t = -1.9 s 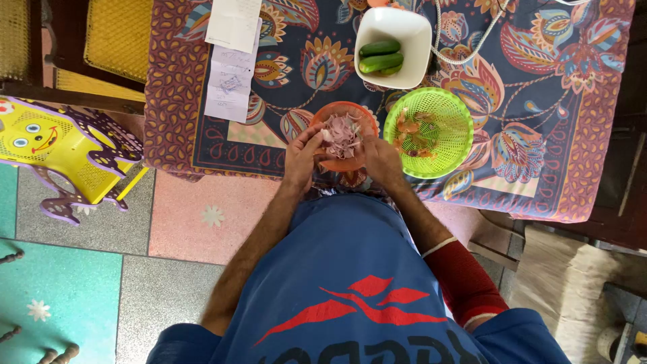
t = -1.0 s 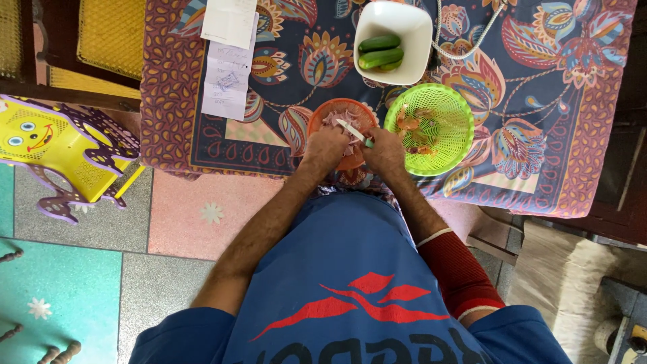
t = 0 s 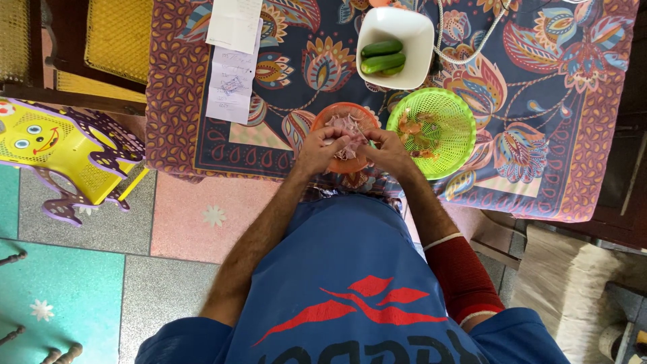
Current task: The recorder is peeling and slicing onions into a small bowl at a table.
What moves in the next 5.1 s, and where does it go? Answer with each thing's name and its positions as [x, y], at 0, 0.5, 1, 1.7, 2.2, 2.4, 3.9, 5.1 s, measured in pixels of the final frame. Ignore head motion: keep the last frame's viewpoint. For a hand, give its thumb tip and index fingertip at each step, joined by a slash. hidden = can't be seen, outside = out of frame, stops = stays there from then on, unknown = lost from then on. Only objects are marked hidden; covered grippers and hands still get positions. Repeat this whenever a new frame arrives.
small knife with teal handle: [359, 139] [362, 138] [365, 137] [416, 120] hidden hidden [355, 138] [391, 134]
peeled red onion half: hidden hidden hidden hidden [379, 137] [374, 134] [353, 149] [384, 135]
left hand: [347, 139]/[350, 137] [346, 137]/[349, 136] [337, 132]/[342, 130] [382, 134]/[385, 136] [381, 119]/[397, 121] [369, 123]/[379, 109] [350, 143]/[359, 136] [391, 131]/[396, 126]
right hand: [353, 147]/[353, 144] [353, 146]/[349, 146] [351, 144]/[361, 133] [409, 141]/[404, 135] [396, 150]/[398, 144] [381, 138]/[383, 138] [363, 153]/[374, 131] [401, 146]/[401, 136]

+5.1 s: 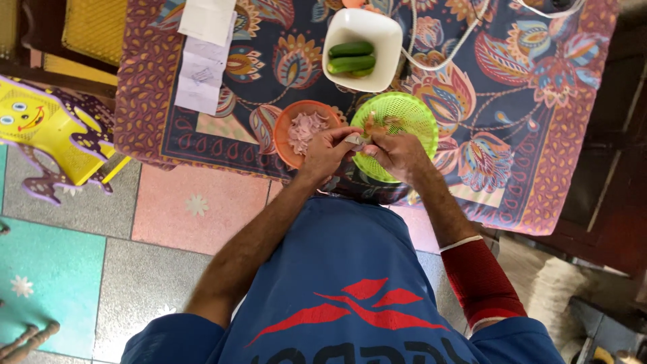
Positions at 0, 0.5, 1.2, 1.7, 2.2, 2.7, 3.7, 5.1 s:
small knife with teal handle: [355, 140] [378, 141] [392, 127] [373, 123] [333, 129] [327, 127] [323, 128] [316, 119]
peeled red onion half: [351, 141] [368, 139] [353, 133] [347, 134] [322, 139] [324, 142] [315, 138] [313, 134]
left hand: [357, 137]/[362, 132] [368, 133]/[373, 125] [348, 131]/[353, 122] [339, 131]/[347, 123] [316, 138]/[322, 128] [319, 142]/[324, 133] [309, 136]/[316, 127] [307, 132]/[314, 123]
right hand: [363, 151]/[365, 142] [384, 148]/[395, 154] [394, 138]/[403, 139] [380, 128]/[380, 142] [324, 146]/[330, 116] [319, 152]/[337, 117] [315, 143]/[327, 138] [313, 139]/[328, 136]

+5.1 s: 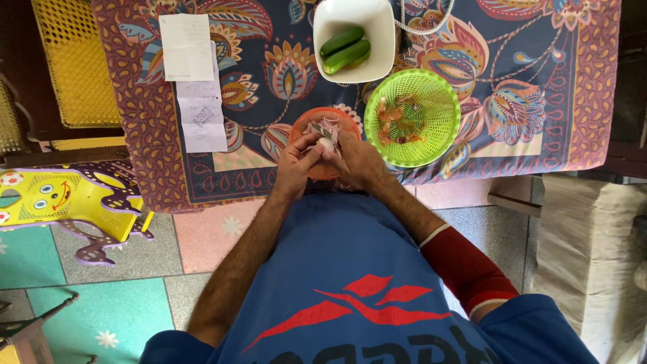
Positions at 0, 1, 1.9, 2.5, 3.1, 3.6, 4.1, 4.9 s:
small knife with teal handle: [325, 131] [300, 129] [298, 123] [296, 125] [297, 121] [297, 123] [298, 130] [295, 120]
peeled red onion half: [326, 146] [301, 137] stops
left hand: [320, 147]/[324, 134] [297, 138]/[303, 128] [292, 137]/[300, 129] stops
right hand: [327, 154]/[342, 143] [297, 149]/[314, 141] [292, 144]/[312, 139] [291, 142]/[305, 144] [292, 144]/[308, 139] [291, 144]/[308, 138] [296, 140]/[299, 146] [289, 143]/[307, 128]

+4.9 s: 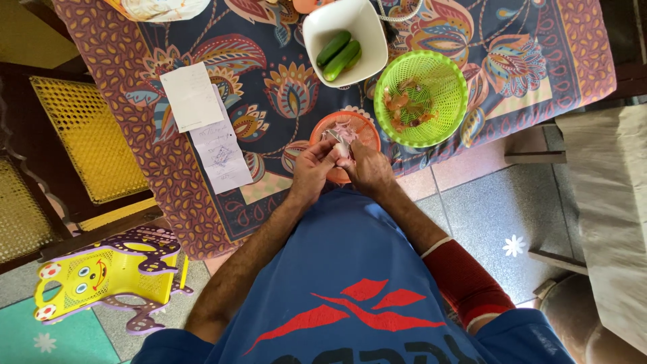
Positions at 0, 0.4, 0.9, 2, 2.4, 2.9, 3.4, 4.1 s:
right hand: [339, 161]/[350, 142] [339, 158]/[347, 161] [342, 154]/[350, 154] [339, 157]/[343, 159] [344, 154]/[338, 164] [339, 159]/[350, 133] [341, 159]/[352, 142] [350, 152]/[355, 146]

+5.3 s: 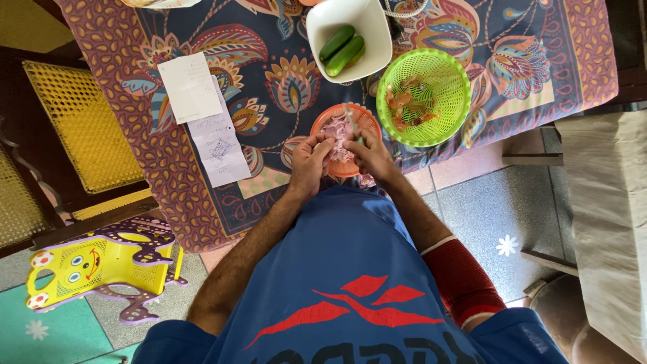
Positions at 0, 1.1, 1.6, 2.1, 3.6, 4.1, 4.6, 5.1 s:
small knife with teal handle: [352, 123] [350, 132] [358, 128] [370, 128] [445, 91] [435, 89] [422, 87] [408, 84]
small peeled red onion piece: hidden hidden hidden hidden [415, 114] [420, 111] [397, 116] [376, 125]
left hand: [330, 141]/[334, 141] [334, 142]/[339, 141] [329, 143]/[332, 142] [337, 146]/[343, 141] [412, 112]/[417, 109] [416, 104]/[419, 89] [394, 117]/[389, 100] [375, 134]/[368, 116]
right hand: [346, 142]/[349, 144] [352, 143]/[352, 165] [348, 143]/[369, 145] [350, 147]/[351, 141] [444, 106]/[452, 101] [438, 106]/[437, 104] [408, 119]/[402, 110] [386, 124]/[379, 124]

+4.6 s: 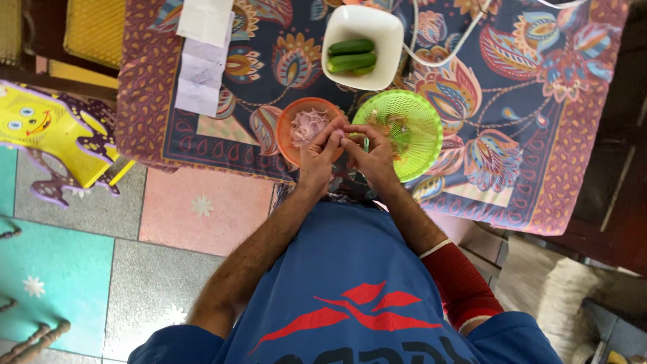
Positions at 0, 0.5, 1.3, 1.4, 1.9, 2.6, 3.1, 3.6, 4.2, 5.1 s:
small knife with teal handle: [370, 122] [356, 111] [316, 130] [319, 127] [338, 117] [341, 117] [334, 104] [328, 115] [321, 116] [331, 120]
small peeled red onion piece: [339, 134] [317, 131] [306, 125] [306, 125] [312, 127] [320, 127] [319, 122] [316, 131] hidden hidden
left hand: [336, 134]/[341, 120] [312, 139]/[317, 122] [304, 128]/[308, 118] [304, 128]/[309, 117] [312, 128]/[319, 118] [303, 125]/[316, 116] [314, 132]/[318, 112] [311, 141]/[314, 115] [304, 148]/[304, 142] [312, 136]/[312, 126]
right hand: [344, 141]/[343, 131] [324, 134]/[319, 132] [310, 135]/[311, 127] [312, 133]/[310, 127] [321, 130]/[318, 133] [330, 130]/[328, 132] [326, 122]/[324, 124] [317, 134]/[324, 129] [326, 133]/[335, 117] [325, 140]/[331, 134]

